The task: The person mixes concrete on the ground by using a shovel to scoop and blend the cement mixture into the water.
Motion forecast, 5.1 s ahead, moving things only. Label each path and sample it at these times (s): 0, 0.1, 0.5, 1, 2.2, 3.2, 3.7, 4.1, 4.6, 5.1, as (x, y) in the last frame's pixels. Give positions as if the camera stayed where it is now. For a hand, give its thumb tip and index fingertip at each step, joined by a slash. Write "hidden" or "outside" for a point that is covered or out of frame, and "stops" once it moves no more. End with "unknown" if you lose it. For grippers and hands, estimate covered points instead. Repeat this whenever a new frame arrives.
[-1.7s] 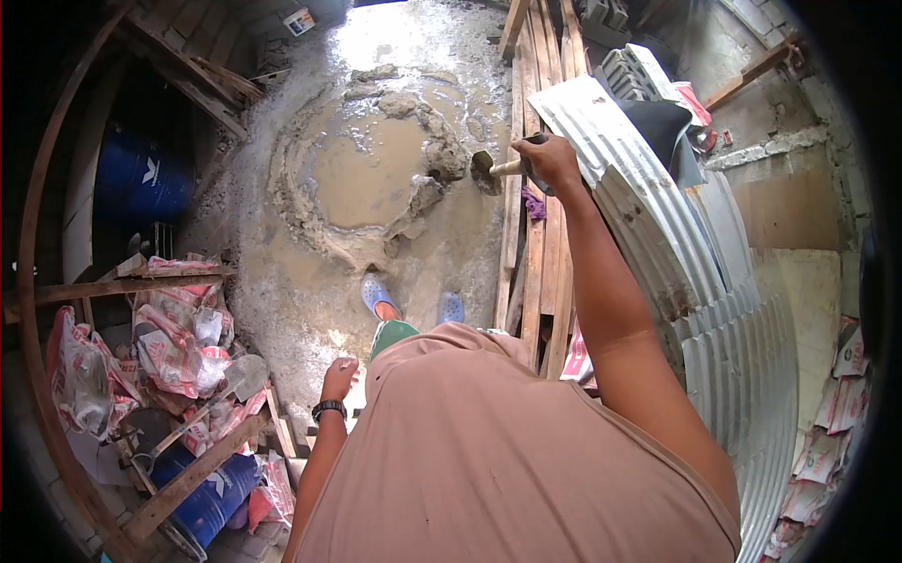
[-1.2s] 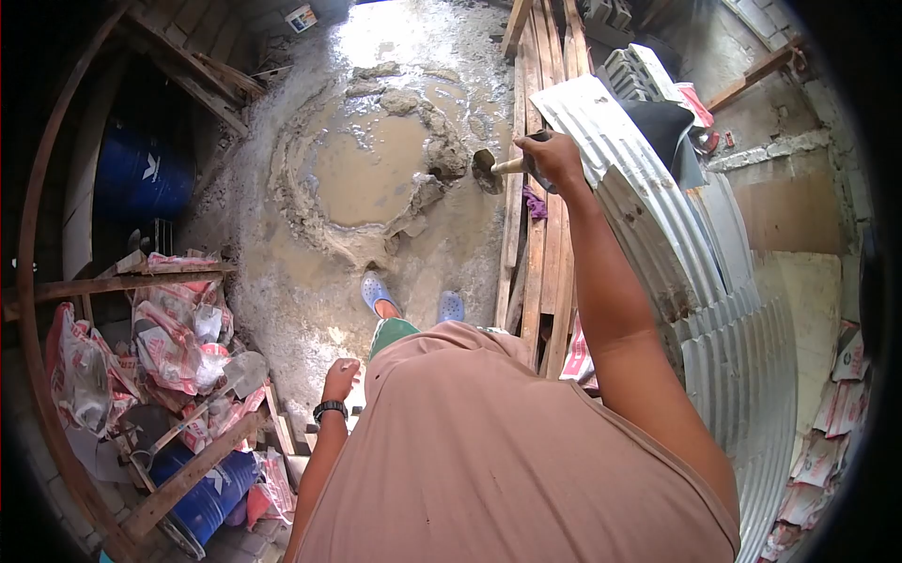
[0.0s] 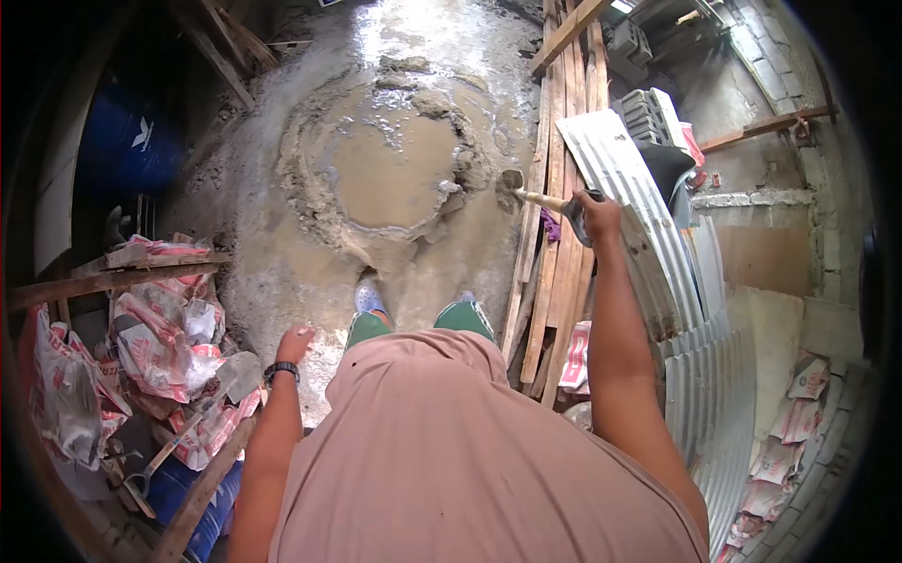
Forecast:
wooden-handled shovel with dark D-grip: (545, 201) (534, 199) (532, 194) (525, 180) (392, 154) (527, 200) (524, 224) (529, 228) (580, 248) (604, 275)
left hand: (313, 330)/(310, 332) (290, 313)/(288, 316) (302, 316)/(301, 316) (293, 305)/(292, 308) (292, 343)/(292, 344) (305, 324)/(304, 326) (306, 316)/(304, 320) (309, 313)/(308, 315) (356, 370)/(353, 369) (401, 380)/(392, 378)
right hand: (578, 192)/(584, 202) (570, 190)/(576, 202) (561, 181)/(567, 193) (565, 162)/(568, 173) (420, 170)/(424, 159) (565, 203)/(568, 205) (549, 236)/(556, 235) (562, 241)/(567, 241) (596, 251)/(600, 249) (612, 291)/(615, 279)

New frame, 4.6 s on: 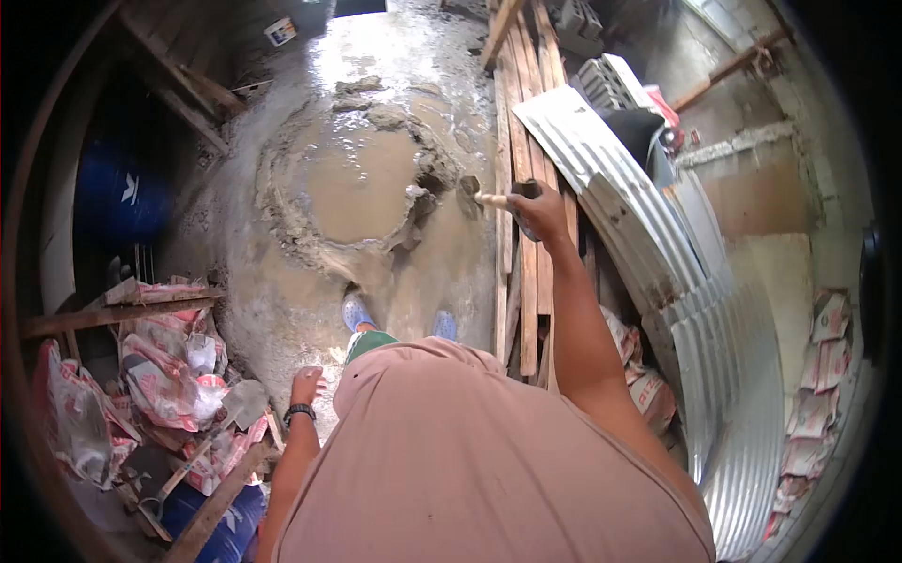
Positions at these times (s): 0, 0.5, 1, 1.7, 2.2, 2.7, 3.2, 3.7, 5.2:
wooden-handled shovel with dark D-grip: (495, 200) (538, 226) (560, 236) (564, 240) (543, 231) (488, 208) (473, 206) (474, 213) (459, 203)
left hand: (320, 367)/(320, 369) (362, 373)/(357, 373) (355, 378)/(351, 379) (371, 374)/(365, 373) (362, 375)/(357, 374) (304, 345)/(303, 346) (270, 293)/(271, 294) (282, 310)/(281, 313) (283, 300)/(284, 304)
right hand: (510, 198)/(520, 197) (550, 241)/(555, 230) (569, 257)/(574, 246) (577, 262)/(581, 254) (560, 251)/(566, 241) (514, 228)/(522, 218) (499, 232)/(510, 228) (490, 244)/(504, 239) (484, 226)/(495, 224)

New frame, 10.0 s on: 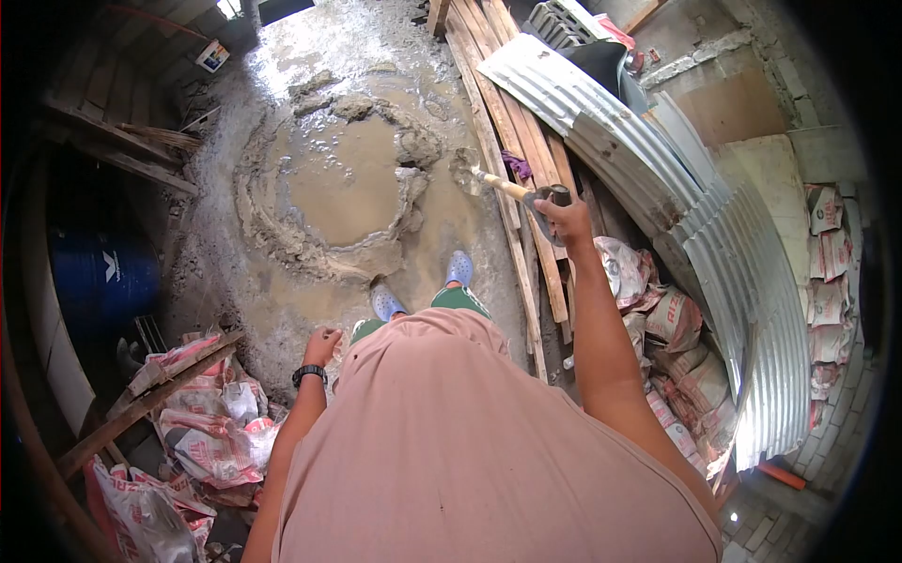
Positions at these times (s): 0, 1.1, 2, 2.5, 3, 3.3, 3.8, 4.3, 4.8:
wooden-handled shovel with dark D-grip: (507, 186) (511, 185) (500, 182) (495, 185) (503, 185) (513, 178) (554, 155) (575, 146) (584, 138)
left hand: (340, 331)/(337, 333) (344, 328)/(342, 331) outside/(230, 482) outside (313, 347)/(278, 322) (351, 342)/(347, 349) (376, 355)/(374, 358) (434, 353)/(428, 356) (428, 328)/(419, 330)
right hand: (540, 202)/(545, 202) (545, 200)/(548, 201) (539, 192)/(542, 194) (534, 195)/(539, 195) (538, 196)/(544, 200) (554, 185)/(562, 190) (600, 140)/(606, 149) (626, 133)/(632, 141) (631, 122)/(639, 133)

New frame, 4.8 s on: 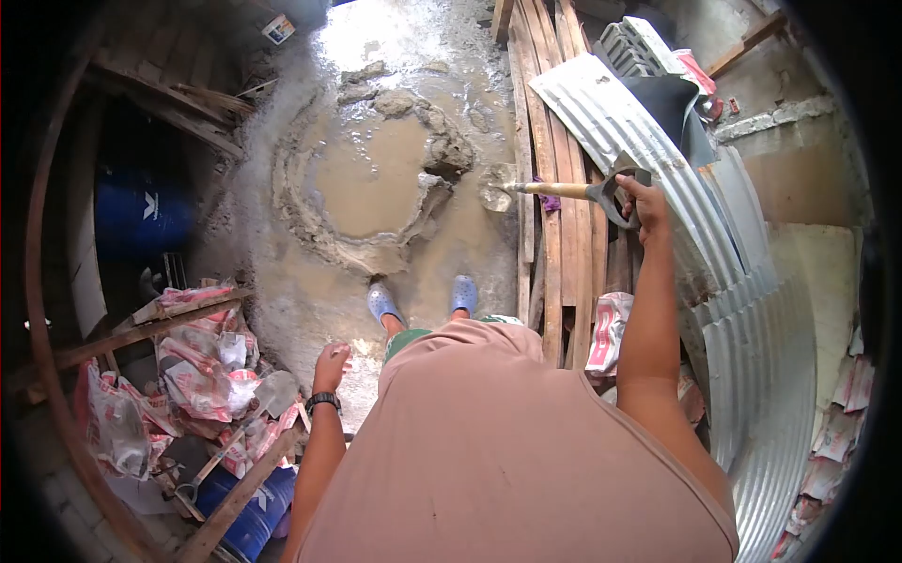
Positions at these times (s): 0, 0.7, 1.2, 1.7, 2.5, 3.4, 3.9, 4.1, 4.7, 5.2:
wooden-handled shovel with dark D-grip: (550, 189) (562, 175) (550, 182) (527, 178) (415, 206) (392, 214) (399, 216) (398, 217) (394, 161) (337, 187)
left hand: (347, 348)/(345, 346) (338, 354)/(336, 354) (377, 303)/(373, 299) (345, 360)/(344, 361) (274, 340)/(274, 339) (269, 328)/(272, 327) (273, 330)/(276, 328) (269, 334)/(271, 332) (262, 345)/(265, 345) (272, 353)/(276, 352)
right hand: (622, 176)/(630, 193) (609, 177)/(612, 179) (598, 182)/(599, 182) (579, 174)/(583, 175) (452, 211)/(466, 207) (412, 220)/(428, 215) (421, 222)/(436, 221) (422, 223)/(435, 224) (414, 144)/(422, 152) (341, 230)/(355, 234)

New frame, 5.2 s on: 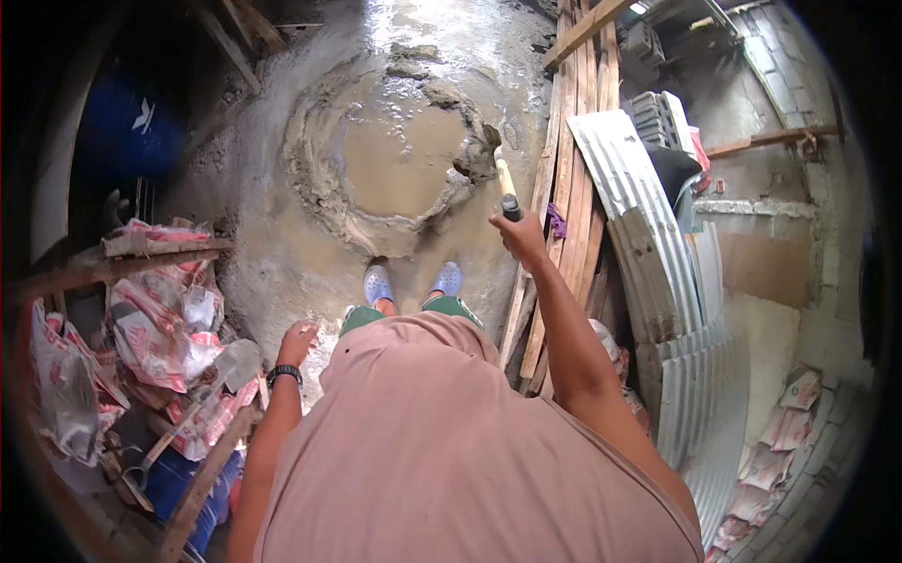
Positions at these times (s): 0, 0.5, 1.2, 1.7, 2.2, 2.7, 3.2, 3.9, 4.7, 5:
wooden-handled shovel with dark D-grip: (503, 176) (481, 200) (511, 214) (625, 246) (572, 299) (541, 256) (558, 229) (556, 249) (544, 180) (536, 202)
left hand: (316, 328)/(314, 327) (312, 309)/(311, 310) (332, 317)/(327, 318) (463, 293)/(447, 293) (567, 296)/(565, 300) (543, 256)/(541, 257) (548, 217)/(544, 217) (558, 257)/(557, 258) (532, 173)/(528, 174) (518, 191)/(514, 196)
right hand: (493, 218)/(504, 227) (479, 256)/(492, 262) (519, 274)/(527, 278) (620, 315)/(621, 316) (629, 401)/(621, 404) (591, 348)/(585, 351) (599, 313)/(592, 317) (603, 347)/(597, 350) (601, 256)/(599, 263) (578, 284)/(584, 289)

